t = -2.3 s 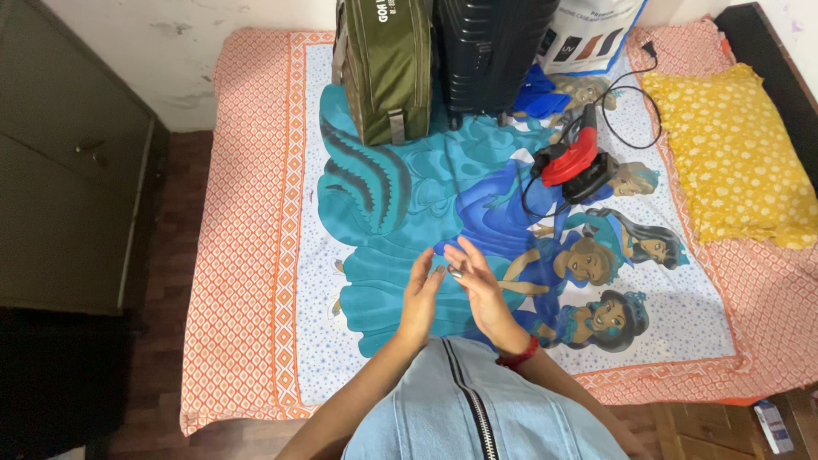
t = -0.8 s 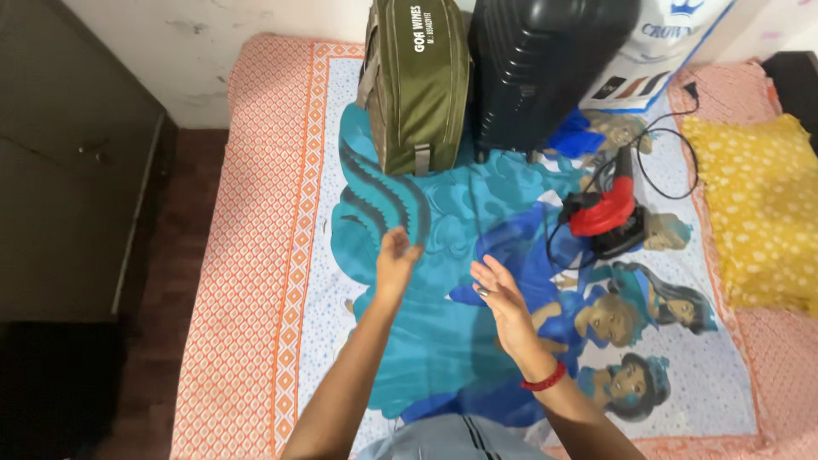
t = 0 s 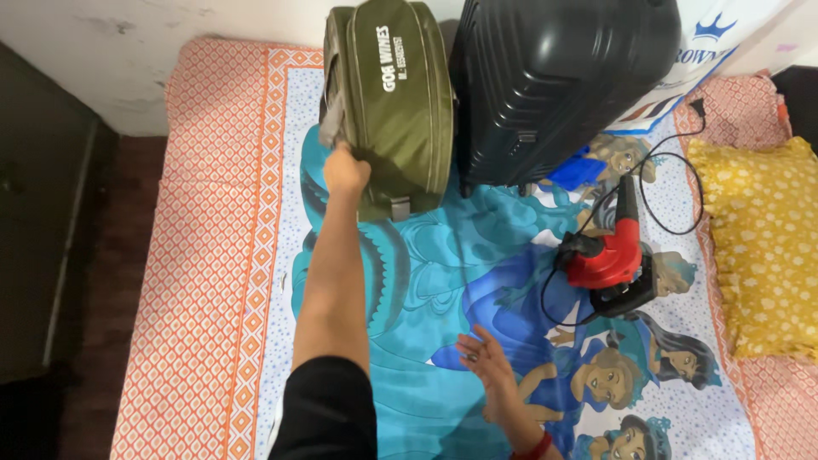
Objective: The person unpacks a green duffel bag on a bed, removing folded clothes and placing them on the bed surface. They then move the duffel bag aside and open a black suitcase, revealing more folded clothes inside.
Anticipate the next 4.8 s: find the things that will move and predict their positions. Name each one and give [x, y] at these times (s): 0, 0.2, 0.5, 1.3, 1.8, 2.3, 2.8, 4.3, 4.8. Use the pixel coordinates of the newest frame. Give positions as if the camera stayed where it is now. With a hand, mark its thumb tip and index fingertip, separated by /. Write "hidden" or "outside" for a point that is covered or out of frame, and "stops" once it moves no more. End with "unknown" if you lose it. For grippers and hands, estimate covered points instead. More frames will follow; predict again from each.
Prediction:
green duffel bag: [389, 109] [372, 142] [369, 360] [394, 438] outside outside outside [377, 433] [373, 442]
left hand: [360, 163]/[353, 152] [366, 215]/[357, 208] outside [351, 332]/[357, 312] [383, 339]/[397, 329] [350, 373]/[348, 374] [300, 362]/[302, 363] outside outside
right hand: [479, 356]/[475, 327] [480, 356]/[474, 326] [469, 418]/[479, 372] [424, 375]/[422, 344] [410, 346]/[394, 344] [458, 416]/[445, 412] outside outside outside

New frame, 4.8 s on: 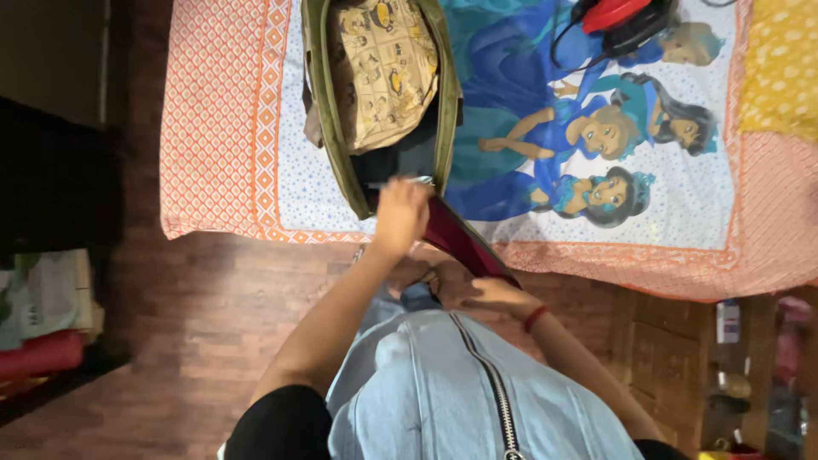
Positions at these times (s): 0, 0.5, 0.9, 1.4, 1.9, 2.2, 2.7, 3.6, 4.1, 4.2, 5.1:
green duffel bag: [381, 102] [359, 131] stops
printed brown paper bag: [383, 74] [386, 71] [435, 148] [711, 181] [805, 215] outside [795, 199] stops
folded black garment: [399, 156] [399, 156] [399, 156] [399, 156] [399, 156] [399, 156] [399, 156] [399, 156] [379, 129] [388, 137] [525, 128]
folded dark teal garment: hidden hidden hidden hidden hidden hidden hidden [378, 77] [370, 93] [369, 96] [359, 118]
left hand: [423, 204]/[429, 187] [382, 130]/[384, 109] [425, 251]/[432, 234] [537, 250]/[548, 216] [597, 233]/[601, 227] [604, 233]/[606, 225] [587, 209]/[587, 199] [372, 198]/[318, 177] [355, 159]/[358, 151] [344, 156]/[348, 143] [355, 159]/[321, 152]
right hand: [465, 297]/[469, 284] [464, 217]/[454, 214] [475, 163]/[460, 154] [791, 220]/[809, 162] outside outside [689, 159]/[690, 152] [396, 216]/[391, 181] [387, 190]/[384, 148] [395, 165]/[393, 138] [501, 207]/[492, 179]

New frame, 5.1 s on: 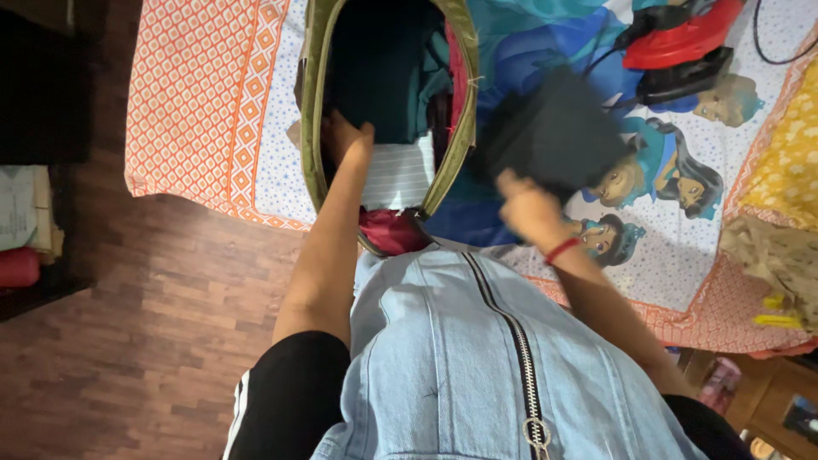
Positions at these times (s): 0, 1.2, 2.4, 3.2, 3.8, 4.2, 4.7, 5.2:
folded black garment: [552, 134] [529, 127] stops
folded dark teal garment: [383, 83] [612, 126] [539, 151] [539, 151] [539, 151] [592, 168] [524, 139] [524, 139]
pale striped folded garment: [399, 174] [399, 174] [384, 145] [515, 202] [517, 201] [589, 208] [551, 173] [551, 173]
folded dark blue jeans: hidden hidden [432, 131] [432, 131] [432, 131] [432, 131] [432, 131] [387, 153]
left hand: [368, 127]/[333, 110] [549, 173]/[547, 102] [383, 138]/[378, 117] [491, 204]/[471, 165] [505, 193]/[480, 166] [568, 211]/[562, 175] [500, 169]/[505, 157] [369, 150]/[329, 135]
right hand: [512, 212]/[509, 182] [655, 155]/[643, 127] [529, 179]/[522, 167] [594, 255]/[585, 247] [569, 249]/[564, 242] [583, 230]/[601, 215] [530, 206]/[532, 191] [487, 186]/[487, 163]

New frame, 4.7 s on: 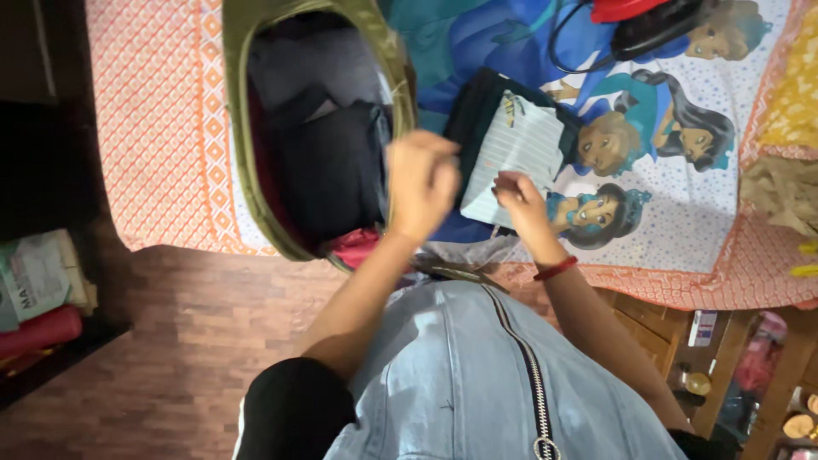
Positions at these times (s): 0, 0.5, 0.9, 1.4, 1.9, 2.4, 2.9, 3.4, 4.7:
folded dark blue jeans: [326, 172] [343, 165] [345, 147] [369, 156] [369, 167] [316, 143] [588, 138] [549, 147] [557, 147]
folded light blue jeans with pockets: [313, 66] [313, 66] [313, 66] [313, 66] [313, 66] [313, 66] [313, 66] [313, 66] [352, 118]
left hand: [443, 166]/[443, 154] [331, 163]/[291, 154] [373, 187]/[354, 149] [354, 124]/[314, 67] [350, 166]/[338, 142] [321, 222]/[290, 154] [539, 223]/[524, 184] [463, 205]/[467, 196] [304, 92]/[278, 78]
right hand: [501, 192]/[501, 175] [439, 184]/[435, 161] [401, 189]/[393, 169] [411, 213]/[404, 196] [412, 209]/[406, 177] [441, 189]/[436, 158] [642, 128]/[645, 77] [504, 215]/[508, 171] [384, 173]/[383, 127]

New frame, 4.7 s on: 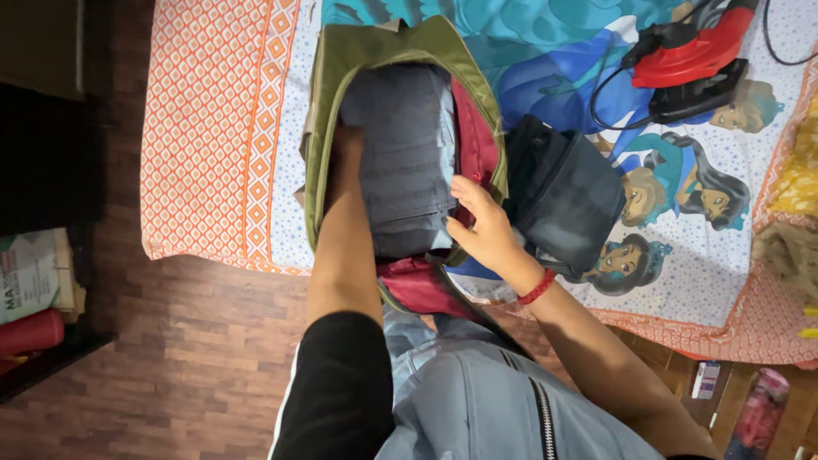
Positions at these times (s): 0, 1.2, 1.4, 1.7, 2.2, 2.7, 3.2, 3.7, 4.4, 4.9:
folded light blue jeans with pockets: [403, 156] [553, 298] [687, 347] [712, 234] [583, 192] [527, 204] stops
folded light blue jeans: hidden [429, 199] [429, 199] [429, 199] [429, 199] [429, 199] [406, 188] [415, 191] [442, 196] [615, 175]
left hand: [357, 125]/[334, 109] [519, 448]/[526, 406] outside/[676, 435] [682, 242]/[707, 194] [556, 257]/[569, 242] [368, 178]/[351, 163] [371, 185]/[340, 183] [395, 199]/[357, 179] [444, 239]/[410, 188] unknown
right hand: [448, 222]/[454, 179] [601, 232]/[590, 164] [729, 262]/[717, 204] [767, 267]/[756, 240] [547, 261]/[567, 228] [487, 246]/[504, 213] [451, 234]/[464, 187] [453, 231]/[463, 186] [493, 198]/[494, 170] [796, 153]/[773, 134]

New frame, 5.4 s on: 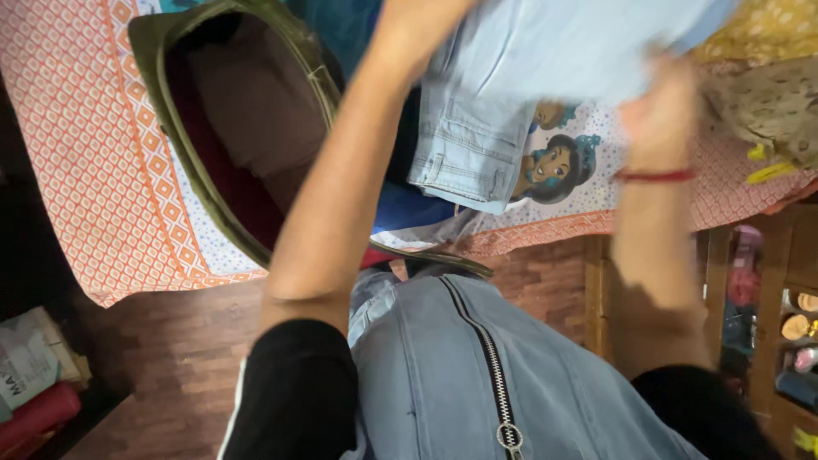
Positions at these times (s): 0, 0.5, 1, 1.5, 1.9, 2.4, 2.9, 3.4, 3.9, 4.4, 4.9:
folded light blue jeans: [575, 38] [473, 112] [481, 109] stops
folded cream garment: [256, 102] [256, 102] [256, 102] [256, 102] [256, 102] [256, 102] [243, 75] [255, 62] [267, 168] [544, 90] [495, 109]
left hand: [480, 34]/outside [427, 129]/[397, 94] [405, 163]/[398, 137] [261, 157]/[245, 162] [260, 127]/[246, 137] [256, 119]/[238, 130] [345, 140]/[305, 97] [291, 105]/[293, 99] [327, 187]/[339, 170] [554, 228]/[586, 186] [476, 200]/[483, 166]
right hand: [627, 79]/[627, 65] [521, 156]/[522, 144] [429, 189]/[447, 132] [430, 198]/[448, 131] [432, 200]/[447, 132] [431, 199]/[445, 130] [434, 198]/[446, 132] [433, 193]/[444, 129] [385, 91]/[350, 104] [581, 109]/[544, 102] [551, 150]/[539, 145]

